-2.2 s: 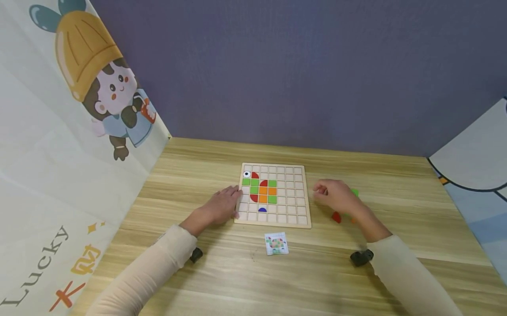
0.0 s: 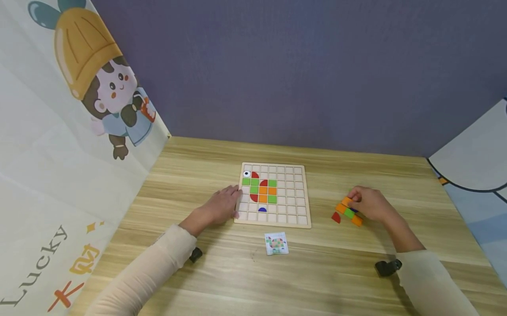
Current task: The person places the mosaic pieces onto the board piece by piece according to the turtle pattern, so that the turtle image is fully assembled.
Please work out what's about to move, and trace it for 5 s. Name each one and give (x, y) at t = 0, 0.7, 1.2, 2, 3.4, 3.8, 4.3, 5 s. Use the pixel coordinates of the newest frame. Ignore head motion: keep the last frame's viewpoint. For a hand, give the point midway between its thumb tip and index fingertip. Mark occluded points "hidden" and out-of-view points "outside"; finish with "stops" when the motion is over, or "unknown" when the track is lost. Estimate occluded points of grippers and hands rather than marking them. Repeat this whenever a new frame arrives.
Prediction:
orange square tile: (346, 201) (333, 193) (315, 186) (289, 193) (287, 185) stops
right hand: (352, 203) (338, 193) (319, 185) (293, 192) (289, 184) (291, 184) (304, 185) (337, 185)

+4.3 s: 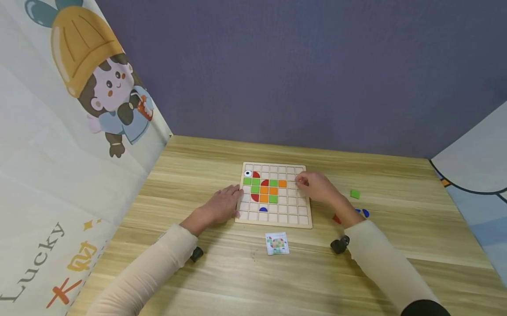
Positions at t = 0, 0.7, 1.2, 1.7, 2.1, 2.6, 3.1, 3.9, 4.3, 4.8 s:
green square tile: (355, 194) hidden hidden (355, 193) (355, 193) (350, 191) (338, 189) (305, 187) (291, 190) (283, 191)
right hand: (299, 184) (331, 185) (352, 188) (359, 191) (358, 193) (356, 192) (344, 187) (308, 185) (294, 188) (286, 190)

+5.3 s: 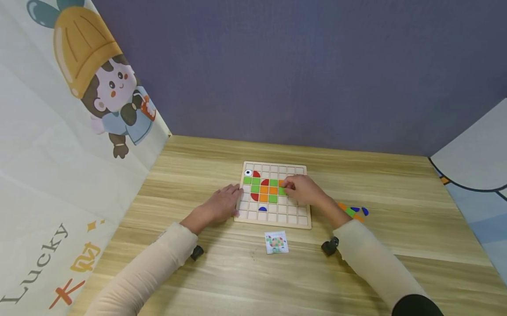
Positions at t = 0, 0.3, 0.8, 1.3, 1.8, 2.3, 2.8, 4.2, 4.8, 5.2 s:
orange square tile: (342, 205) (342, 205) (342, 205) (342, 205) (342, 205) (342, 205) (340, 207) (338, 204) (321, 198) (307, 197)
right hand: (285, 190) (286, 189) (299, 187) (318, 187) (335, 193) (342, 203) (342, 208) (341, 203) (326, 197) (312, 196)

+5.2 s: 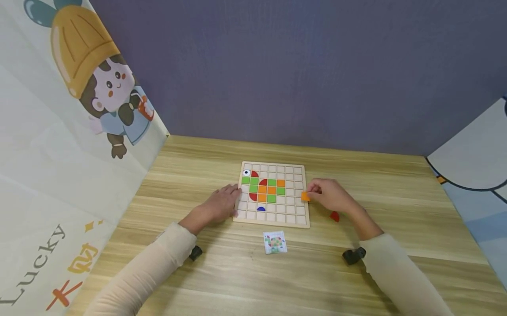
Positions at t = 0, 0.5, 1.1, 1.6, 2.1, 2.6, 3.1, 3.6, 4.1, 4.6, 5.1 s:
orange square tile: (306, 197) (295, 197) (283, 200) stops
right hand: (310, 195) (299, 196) (288, 199) (285, 199) (285, 200) (289, 198) (309, 194) (326, 204) (336, 215) (335, 217) (333, 213)

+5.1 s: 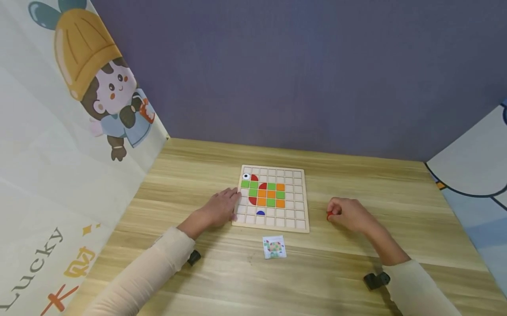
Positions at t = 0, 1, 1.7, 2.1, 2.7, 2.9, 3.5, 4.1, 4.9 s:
red quarter-circle tile: (330, 213) (307, 192) (292, 187) stops
right hand: (332, 217) (308, 190) (293, 185) (291, 186) (292, 188) (293, 188) (307, 189) (335, 197) (357, 223)

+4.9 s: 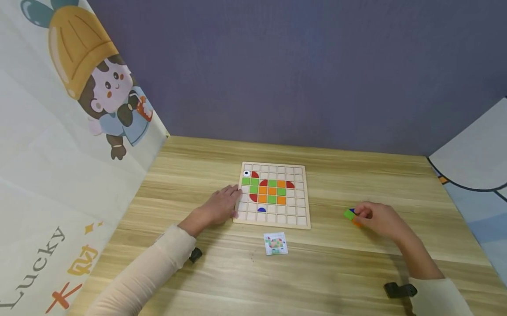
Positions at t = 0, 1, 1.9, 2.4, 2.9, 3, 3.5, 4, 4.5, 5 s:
orange square tile: (357, 222) (358, 220) (335, 202) (314, 193) (295, 192) (293, 192) stops
right hand: (358, 219) (362, 225) (338, 202) (318, 193) (299, 191) (297, 191) (294, 192) (294, 192) (300, 191) (322, 193)

